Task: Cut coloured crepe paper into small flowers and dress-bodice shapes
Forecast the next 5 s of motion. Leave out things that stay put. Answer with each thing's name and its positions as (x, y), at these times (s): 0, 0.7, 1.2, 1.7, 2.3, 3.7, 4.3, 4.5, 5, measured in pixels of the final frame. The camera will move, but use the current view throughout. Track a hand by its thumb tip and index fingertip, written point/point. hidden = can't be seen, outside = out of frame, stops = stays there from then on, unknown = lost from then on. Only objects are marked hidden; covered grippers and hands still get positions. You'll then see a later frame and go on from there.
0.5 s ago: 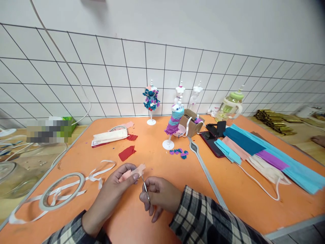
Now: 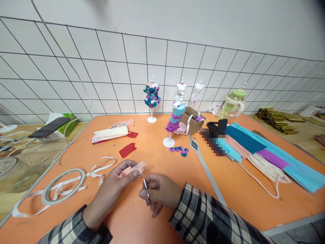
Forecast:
left hand: (140, 171)/(137, 170) (139, 172)/(139, 166) (139, 169)/(139, 172) (140, 170)/(139, 176) (139, 170)/(139, 174) (142, 173)/(141, 175) (141, 173)/(140, 177) stops

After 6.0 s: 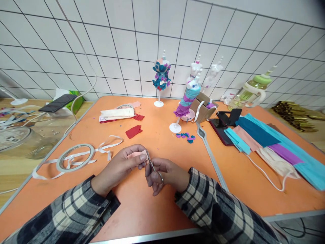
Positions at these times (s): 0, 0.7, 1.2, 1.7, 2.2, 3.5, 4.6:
small metal scissors: (154, 168) (154, 171) (153, 169) (153, 172) (151, 171) (150, 172) (167, 152)
small pink crepe paper piece: (139, 155) (137, 158) (136, 158) (136, 159) (136, 160) (134, 162) (140, 159)
left hand: (147, 156)/(145, 160) (149, 160)/(144, 164) (148, 163)/(142, 165) (147, 165)/(141, 167) (149, 166)/(141, 168) (149, 171)/(141, 172) (146, 150)/(148, 152)
right hand: (148, 177)/(147, 176) (149, 180)/(148, 179) (148, 183)/(149, 180) (146, 185)/(146, 181) (146, 186)/(145, 182) (146, 186)/(147, 185) (168, 162)/(168, 156)

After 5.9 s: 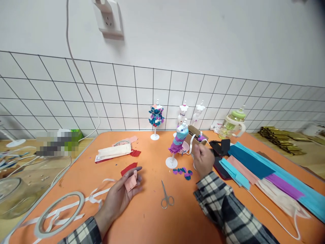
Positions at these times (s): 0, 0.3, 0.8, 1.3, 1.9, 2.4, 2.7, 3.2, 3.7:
small pink crepe paper piece: (132, 182) (138, 174) (144, 184) stops
small light blue crepe paper piece: (235, 174) (235, 174) (235, 174) (236, 169) (251, 163) (209, 213) outside (154, 213) (152, 211)
left hand: (132, 175)/(139, 169) (138, 181)/(139, 163) (144, 184)/(145, 165) (140, 195)/(141, 174) (139, 201)/(144, 189) (138, 211)/(152, 196) (156, 229)/(164, 213) (148, 204)/(152, 210) (143, 197)/(154, 192)
right hand: (195, 146)/(197, 156) (202, 136)/(201, 135) (207, 162)/(204, 159) (241, 176)/(241, 173) (258, 177)/(257, 168) (223, 204)/(211, 200) (175, 219)/(158, 223) (164, 193)/(164, 188) (162, 202)/(162, 183)

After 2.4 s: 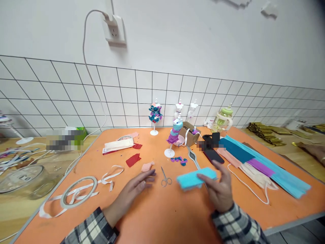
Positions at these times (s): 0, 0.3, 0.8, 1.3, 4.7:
small light blue crepe paper piece: (196, 178) (162, 196) (156, 178) (155, 177) hidden
left hand: (144, 180)/(154, 173) (158, 192)/(164, 185) (151, 178)/(154, 185) (147, 174)/(156, 172) (171, 217)/(171, 212)
right hand: (209, 176)/(200, 174) (172, 188)/(159, 189) (163, 172)/(163, 170) (162, 178)/(161, 166) (249, 164)/(244, 164)

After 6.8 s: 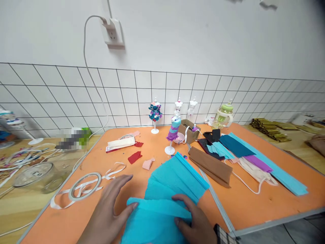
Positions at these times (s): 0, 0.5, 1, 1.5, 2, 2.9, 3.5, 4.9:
large turquoise crepe paper sheet: (168, 200) (174, 192) (177, 195) (178, 197) (175, 198) (174, 211) (174, 212) (246, 147)
left hand: (131, 204)/(133, 183) (150, 227)/(154, 231) (157, 201)/(158, 179) (157, 193)/(156, 178) (156, 217)/(160, 204) (159, 211)/(166, 201) (162, 207)/(170, 195) (155, 190)/(161, 193)
right hand: (177, 218)/(173, 197) (182, 243)/(174, 230) (195, 210)/(189, 208) (191, 228)/(183, 211) (190, 212)/(186, 209) (187, 215)/(183, 209) (185, 217)/(180, 204) (251, 149)/(251, 142)

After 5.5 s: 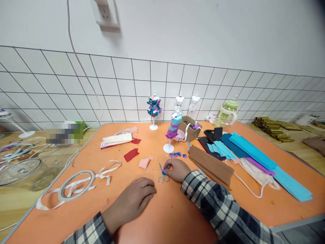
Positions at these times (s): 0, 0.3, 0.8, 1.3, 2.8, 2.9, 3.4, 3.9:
brown crepe paper sheet: (211, 166) (211, 166) (211, 166) (202, 160) (133, 208) (138, 204) (133, 208) (135, 204)
purple and teal paper flower cutouts: (165, 171) (179, 149) stops
left hand: (150, 194)/(157, 197) (151, 194)/(158, 195) (152, 194)/(158, 190) (151, 194)/(156, 192) (84, 207)/(85, 197) (117, 236)/(127, 223) (129, 224)/(141, 217) (134, 221)/(143, 209)
right hand: (165, 170)/(166, 169) (176, 149)/(177, 148) (181, 146)/(179, 145) (208, 164)/(211, 157) (152, 229)/(155, 212) (155, 222)/(156, 209) (174, 185)/(167, 182) (210, 146)/(203, 139)

